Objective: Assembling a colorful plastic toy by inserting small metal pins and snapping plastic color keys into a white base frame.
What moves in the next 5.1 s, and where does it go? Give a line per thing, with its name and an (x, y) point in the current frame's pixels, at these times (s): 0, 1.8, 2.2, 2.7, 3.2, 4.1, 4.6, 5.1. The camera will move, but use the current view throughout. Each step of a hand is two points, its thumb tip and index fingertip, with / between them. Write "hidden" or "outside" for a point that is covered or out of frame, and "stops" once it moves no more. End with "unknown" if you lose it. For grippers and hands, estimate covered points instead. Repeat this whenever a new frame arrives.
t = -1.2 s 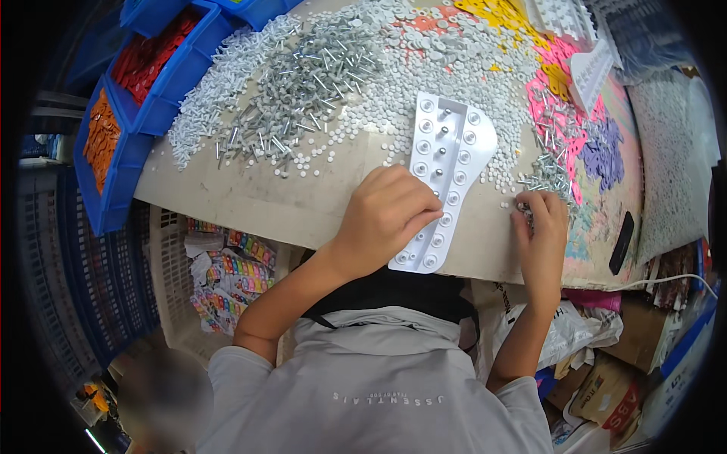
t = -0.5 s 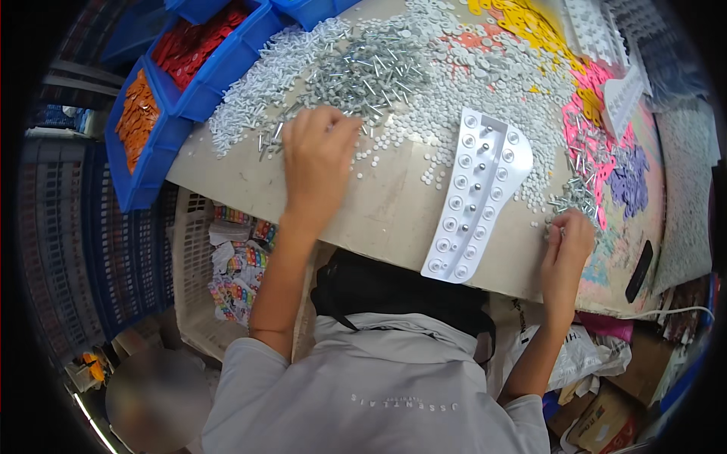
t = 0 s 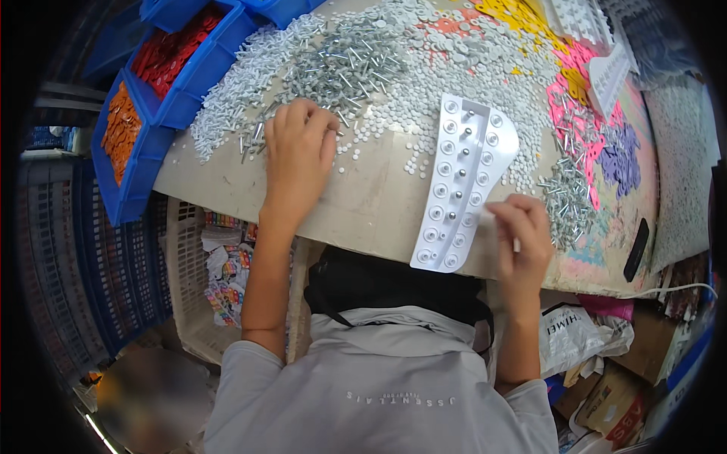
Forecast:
small metal pin: (486, 207) (465, 216) (443, 238) stops
small metal pin: (336, 127) (447, 257) (435, 258) stops
white plastic washer: hidden hidden hidden hidden (469, 51) (461, 107) (456, 110) (451, 107)
white plastic washer: hidden hidden hidden hidden (493, 76) (496, 115) (495, 122) (497, 122)
left hand: (332, 133)/(335, 121) (435, 274)/(437, 259) (443, 68)/(441, 65) (456, 59)/(455, 57) (458, 63)/(460, 59) (456, 114)/(456, 109) (460, 120)/(452, 110) (464, 66)/(463, 60)
right hand: (499, 220)/(494, 212) (471, 234)/(475, 214) (528, 105)/(529, 99) (483, 71)/(486, 67) (493, 79)/(499, 77) (502, 124)/(501, 119) (498, 125)/(502, 120) (517, 119)/(519, 113)

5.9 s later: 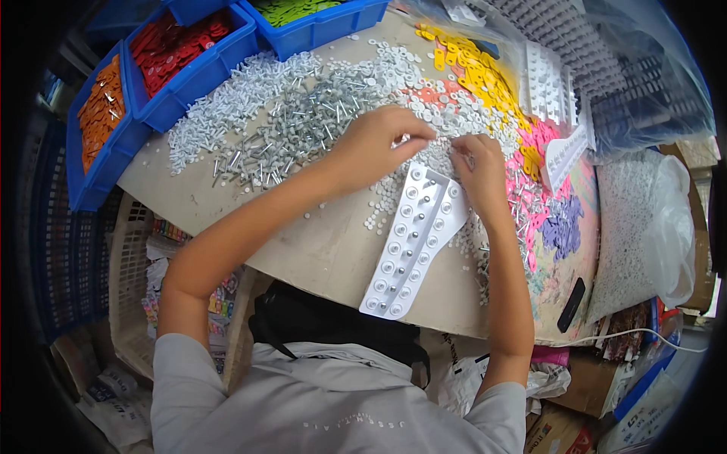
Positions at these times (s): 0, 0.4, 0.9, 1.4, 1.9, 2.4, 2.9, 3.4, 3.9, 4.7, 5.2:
white plastic washer: (432, 138) (422, 182) (420, 186) (417, 188) stops
white plastic washer: (452, 143) (473, 167) (460, 208) (451, 208) stops
white plastic washer: hidden hidden hidden hidden hidden (429, 174) (410, 200) (414, 209) stops
white plastic washer: hidden hidden hidden hidden hidden hidden hidden hidden (472, 154) (440, 221) (441, 222)
left hand: (419, 145)/(424, 137) (413, 187)/(416, 182) (416, 198)/(416, 189) (417, 187)/(414, 181) (439, 134)/(437, 133) (421, 180)/(425, 168) (406, 203)/(408, 198) (411, 214)/(411, 209) (412, 213)/(412, 208) (414, 207)/(405, 199) (429, 130)/(425, 124)
right hand: (456, 153)/(459, 147) (471, 173)/(476, 168) (467, 212)/(467, 203) (452, 213)/(455, 202) (451, 215)/(452, 204) (480, 200)/(482, 192) (457, 146)/(459, 141) (456, 145)/(458, 139) (473, 161)/(476, 157) (441, 226)/(446, 222) (483, 156)/(487, 151)

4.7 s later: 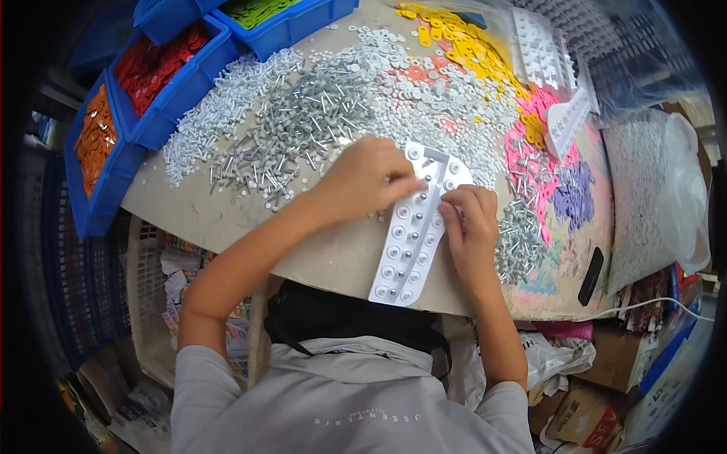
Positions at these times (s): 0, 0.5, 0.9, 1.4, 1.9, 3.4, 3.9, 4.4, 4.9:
white plastic washer: hidden hidden (434, 122) (410, 210) (404, 208) stops
white plastic washer: hidden hidden (482, 126) (435, 219) stops
white plastic washer: hidden hidden hidden hidden hidden (423, 121) (424, 248) (403, 230) (401, 230)
white plastic washer: hidden hidden hidden hidden hidden (465, 117) (437, 249) (432, 236) (432, 236)
left hand: (414, 189)/(404, 181) (422, 108)/(418, 102) (426, 131)/(425, 122) (404, 216)/(405, 208) (402, 210)/(400, 202) (428, 133)/(426, 124) (418, 256)/(420, 245) (400, 232)/(398, 227) (399, 240)/(397, 228)
right hand: (445, 205)/(450, 200) (482, 128)/(485, 123) (478, 132)/(484, 130) (441, 225)/(443, 217) (438, 225)/(444, 221) (464, 121)/(468, 121) (442, 250)/(442, 247) (437, 239)/(440, 237) (430, 241)/(436, 238)

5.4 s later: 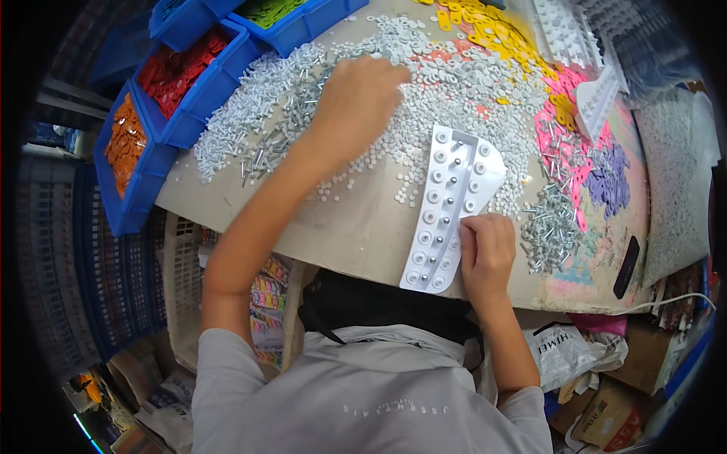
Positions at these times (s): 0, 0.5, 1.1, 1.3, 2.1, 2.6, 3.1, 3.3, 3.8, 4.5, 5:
white plastic washer: hidden hidden (405, 143) (402, 144) (429, 236) (425, 236) stops
white plastic washer: hidden hidden hidden (515, 86) (456, 238) stops
white plastic washer: hidden hidden hidden hidden hidden hidden hidden hidden hidden (415, 164) (386, 201)
white plastic washer: hidden hidden hidden hidden hidden hidden hidden hidden (515, 96) (473, 244) (450, 260)
left hand: (401, 93)/(403, 82) (399, 63)/(393, 59) (400, 152)/(398, 147) (399, 156)/(395, 152) (425, 241)/(423, 235) (422, 244)/(422, 233) (396, 153)/(397, 142) (397, 153)/(396, 145) (398, 148)/(389, 145) (401, 175)/(407, 161) (377, 214)/(382, 203)
right hand: (463, 228)/(468, 223) (488, 207)/(496, 197) (504, 86)/(506, 83) (518, 91)/(520, 89) (459, 249)/(459, 241) (456, 254)/(459, 241) (482, 240)/(483, 234) (522, 196)/(523, 189) (518, 100)/(519, 96) (479, 247)/(481, 240) (451, 264)/(455, 257)

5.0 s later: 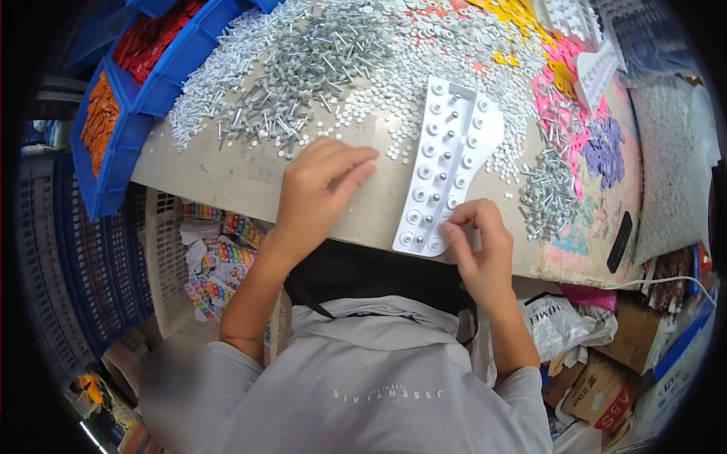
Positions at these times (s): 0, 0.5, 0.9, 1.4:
white plastic washer: (375, 160) (420, 216) (415, 221) (410, 218)
left hand: (366, 173)/(372, 160) (415, 224)/(416, 214) (413, 225)/(411, 213) (427, 34)/(427, 28)
right hand: (447, 228)/(451, 221) (440, 228)/(447, 221) (439, 230)/(446, 223) (468, 228)/(475, 225)

